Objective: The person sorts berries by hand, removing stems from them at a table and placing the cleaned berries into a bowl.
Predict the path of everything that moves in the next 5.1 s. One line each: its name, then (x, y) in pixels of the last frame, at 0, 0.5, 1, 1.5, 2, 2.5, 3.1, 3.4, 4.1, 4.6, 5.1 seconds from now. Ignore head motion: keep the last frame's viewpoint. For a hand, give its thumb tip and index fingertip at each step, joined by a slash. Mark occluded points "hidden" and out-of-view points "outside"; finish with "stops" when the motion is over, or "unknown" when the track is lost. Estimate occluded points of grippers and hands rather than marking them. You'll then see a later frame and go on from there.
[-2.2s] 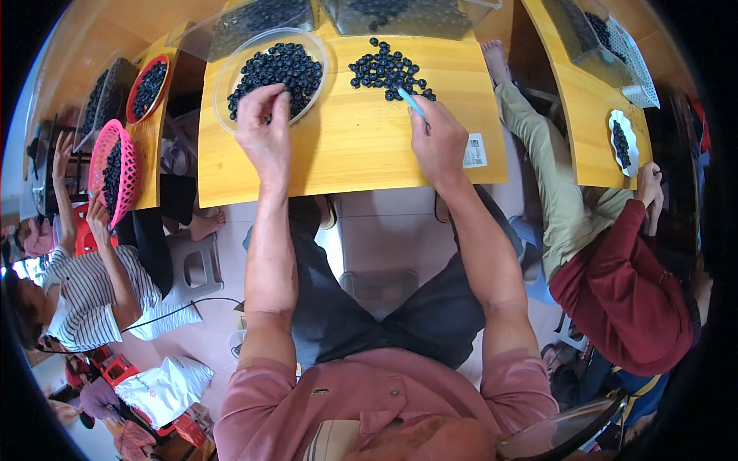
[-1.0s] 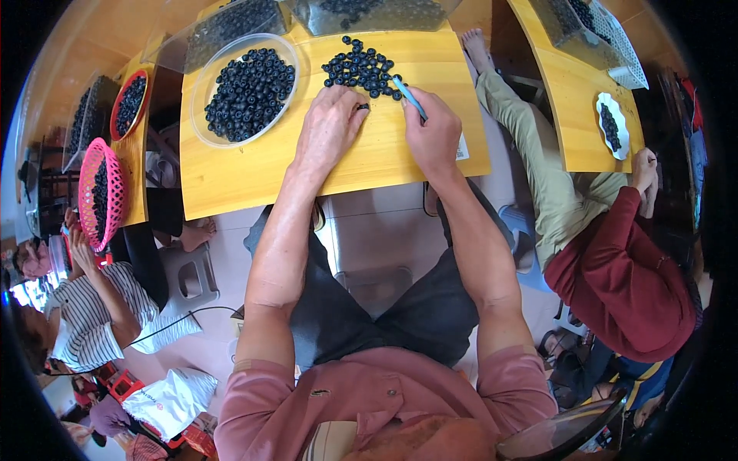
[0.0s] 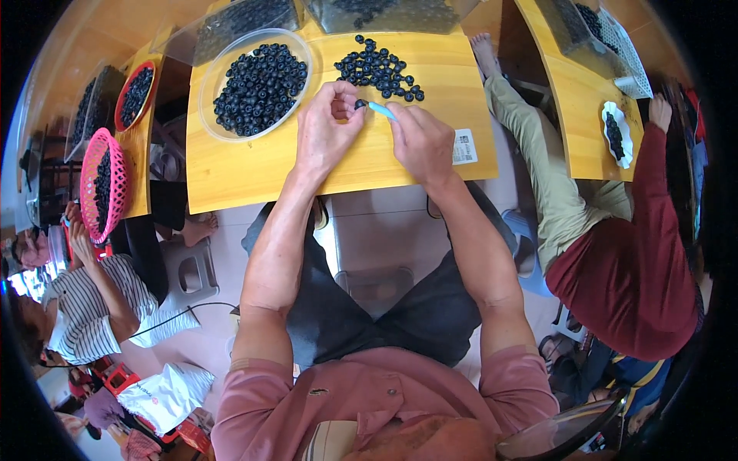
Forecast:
light blue stem-picking tool: (383, 111) (378, 112) (381, 106) (376, 113) (376, 113) (374, 114) (379, 108) (380, 105) (417, 92) stops
dark berry: (361, 104) (357, 105) (348, 104) (356, 106) (356, 108) (355, 108) (355, 110) (335, 100) hidden hidden hidden
left hand: (363, 109)/(352, 90) (359, 111)/(349, 91) (352, 113)/(335, 99) (357, 113)/(343, 100) (354, 112)/(341, 97) (351, 110)/(339, 97) (350, 111)/(339, 100) (331, 104)/(328, 88) (376, 103)/(383, 84) (378, 111)/(380, 99) (385, 117)/(383, 103)
right hand: (391, 118)/(390, 106) (386, 120)/(386, 108) (390, 116)/(389, 104) (387, 120)/(384, 105) (390, 120)/(384, 106) (390, 123)/(381, 107) (393, 118)/(386, 102) (393, 114)/(390, 101) (418, 100)/(418, 87) stops

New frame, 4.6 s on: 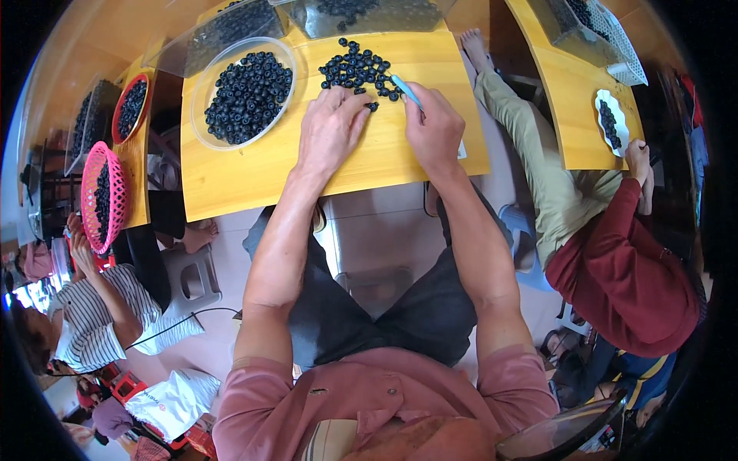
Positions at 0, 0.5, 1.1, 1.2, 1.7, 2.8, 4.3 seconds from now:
light blue stem-picking tool: (407, 92) (403, 92) (394, 97) (390, 98) (381, 102) (366, 111) (370, 103)
dark berry: (372, 106) (371, 111) (352, 98) (346, 97) (342, 102) (349, 106) hidden
left hand: (364, 112)/(365, 101) (371, 117)/(369, 104) (356, 106)/(352, 94) (350, 106)/(348, 93) (345, 108)/(342, 92) (351, 112)/(339, 89) (338, 116)/(340, 106)
right hand: (408, 97)/(407, 84) (409, 99)/(407, 86) (395, 101)/(391, 88) (392, 102)/(388, 89) (385, 109)/(381, 99) stops

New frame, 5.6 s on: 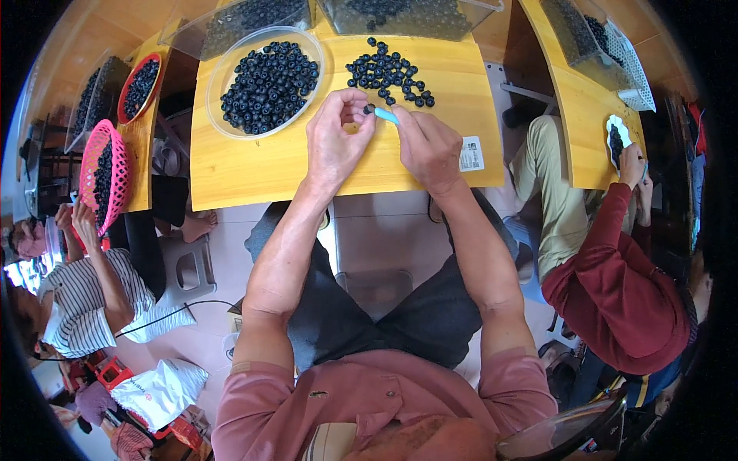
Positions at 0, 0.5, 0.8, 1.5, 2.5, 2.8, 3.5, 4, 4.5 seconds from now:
light blue stem-picking tool: (387, 115) (396, 105) (412, 98) (429, 98) (402, 108) (391, 115) (389, 115) (387, 114) (395, 106)
dark berry: hidden hidden hidden hidden (368, 107) (367, 107) (371, 108) (367, 108) (351, 114)
left hand: (374, 114)/(363, 96) (363, 113)/(353, 95) (289, 95)/(286, 84) (383, 114)/(390, 99) (372, 114)/(366, 94) (371, 112)/(365, 93) (373, 116)/(368, 92) (370, 117)/(354, 93) (352, 122)/(333, 102)
right hand: (402, 122)/(398, 108) (410, 114)/(405, 103) (417, 108)/(416, 94) (428, 106)/(431, 94) (410, 116)/(410, 105) (403, 123)/(401, 111) (404, 124)/(400, 109) (406, 125)/(398, 109) (412, 120)/(406, 106)

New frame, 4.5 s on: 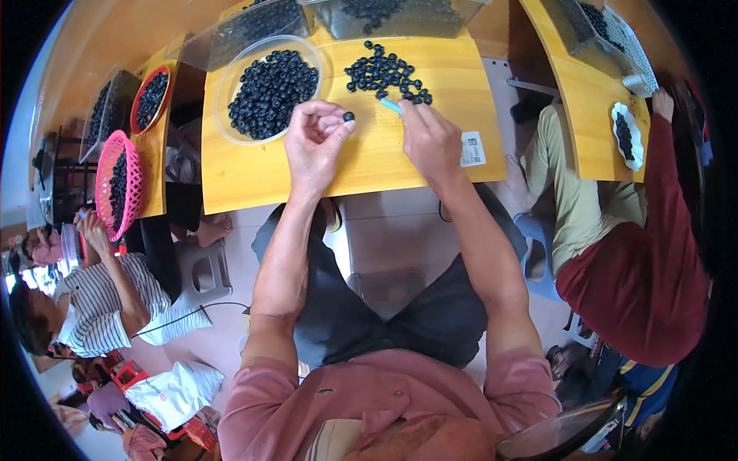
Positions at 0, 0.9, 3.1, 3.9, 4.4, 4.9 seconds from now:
light blue stem-picking tool: (392, 106) (430, 91) (398, 101) (390, 110) (423, 92) (444, 90)
left hand: (351, 123)/(331, 106) (298, 95)/(296, 84) (371, 111)/(360, 85) (374, 110)/(363, 88) (289, 93)/(284, 85) (384, 106)/(388, 90)
right hand: (410, 118)/(403, 105) (431, 101)/(429, 88) (411, 112)/(405, 99) (403, 115)/(398, 102) (426, 103)/(425, 89) (444, 94)/(445, 84)

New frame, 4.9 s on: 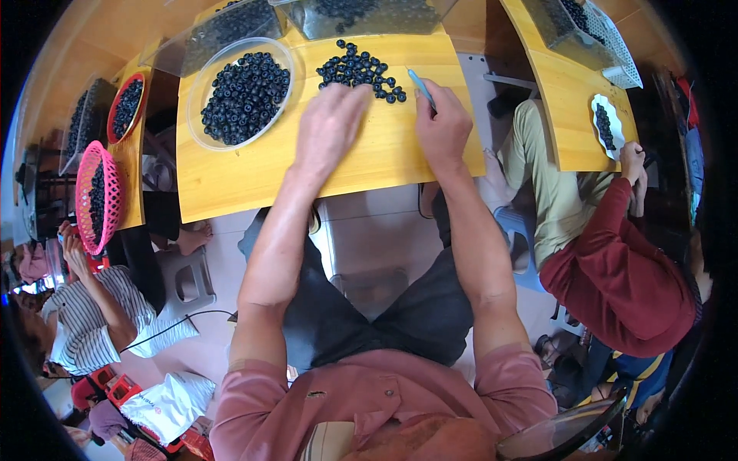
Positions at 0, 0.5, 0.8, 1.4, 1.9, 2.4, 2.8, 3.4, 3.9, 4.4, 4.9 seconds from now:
light blue stem-picking tool: (421, 88) (426, 88) (418, 93) (380, 105) (367, 111) (366, 111) (368, 105) (364, 111) (402, 89) (426, 88) (429, 86)
left hand: (359, 105)/(363, 89) (380, 108)/(376, 101) (375, 112)/(375, 103) (345, 105)/(337, 97) (347, 107)/(337, 96) (349, 109)/(339, 97) (341, 111)/(323, 102) (347, 112)/(333, 103) (263, 96)/(257, 88) (381, 111)/(385, 96) (382, 113)/(385, 104)
right hand: (421, 92)/(422, 81) (424, 92)/(423, 80) (417, 96)/(415, 85) (386, 112)/(383, 100) (378, 116)/(377, 104) (379, 116)/(375, 103) (384, 112)/(378, 98) (380, 116)/(373, 103) (407, 101)/(403, 86) (424, 90)/(426, 79) (427, 92)/(429, 79)

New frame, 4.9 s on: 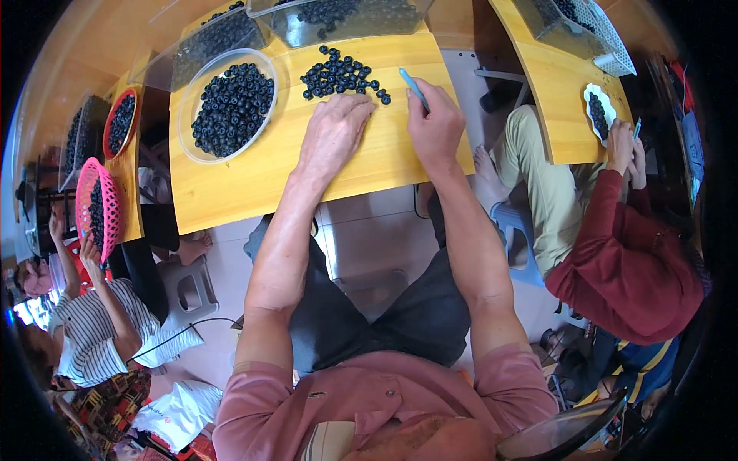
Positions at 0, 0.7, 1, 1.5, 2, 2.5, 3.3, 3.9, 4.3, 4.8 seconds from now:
light blue stem-picking tool: (414, 88) (399, 95) (379, 101) (355, 114) (356, 108) (367, 104) (432, 81) (424, 83) (409, 93) (354, 117)
dark berry: hidden (361, 113) (346, 111) (337, 109) (335, 109) (280, 103) hidden hidden hidden hidden
dark berry: hidden hidden hidden hidden hidden hidden hidden hidden (346, 115) (327, 115)
left hand: (367, 118)/(370, 108) (361, 120)/(362, 107) (350, 120)/(346, 108) (340, 114)/(329, 95) (339, 116)/(324, 95) (285, 109)/(278, 97) (380, 115)/(388, 99) (364, 127)/(366, 114) (349, 120)/(348, 111) (331, 120)/(320, 102)
right hand: (412, 93)/(413, 80) (395, 99)/(394, 88) (381, 107)/(380, 96) (367, 118)/(364, 109) (374, 116)/(368, 104) (378, 112)/(372, 100) (426, 88)/(429, 77) (418, 86)/(423, 78) (403, 95)/(406, 86) (364, 123)/(361, 111)

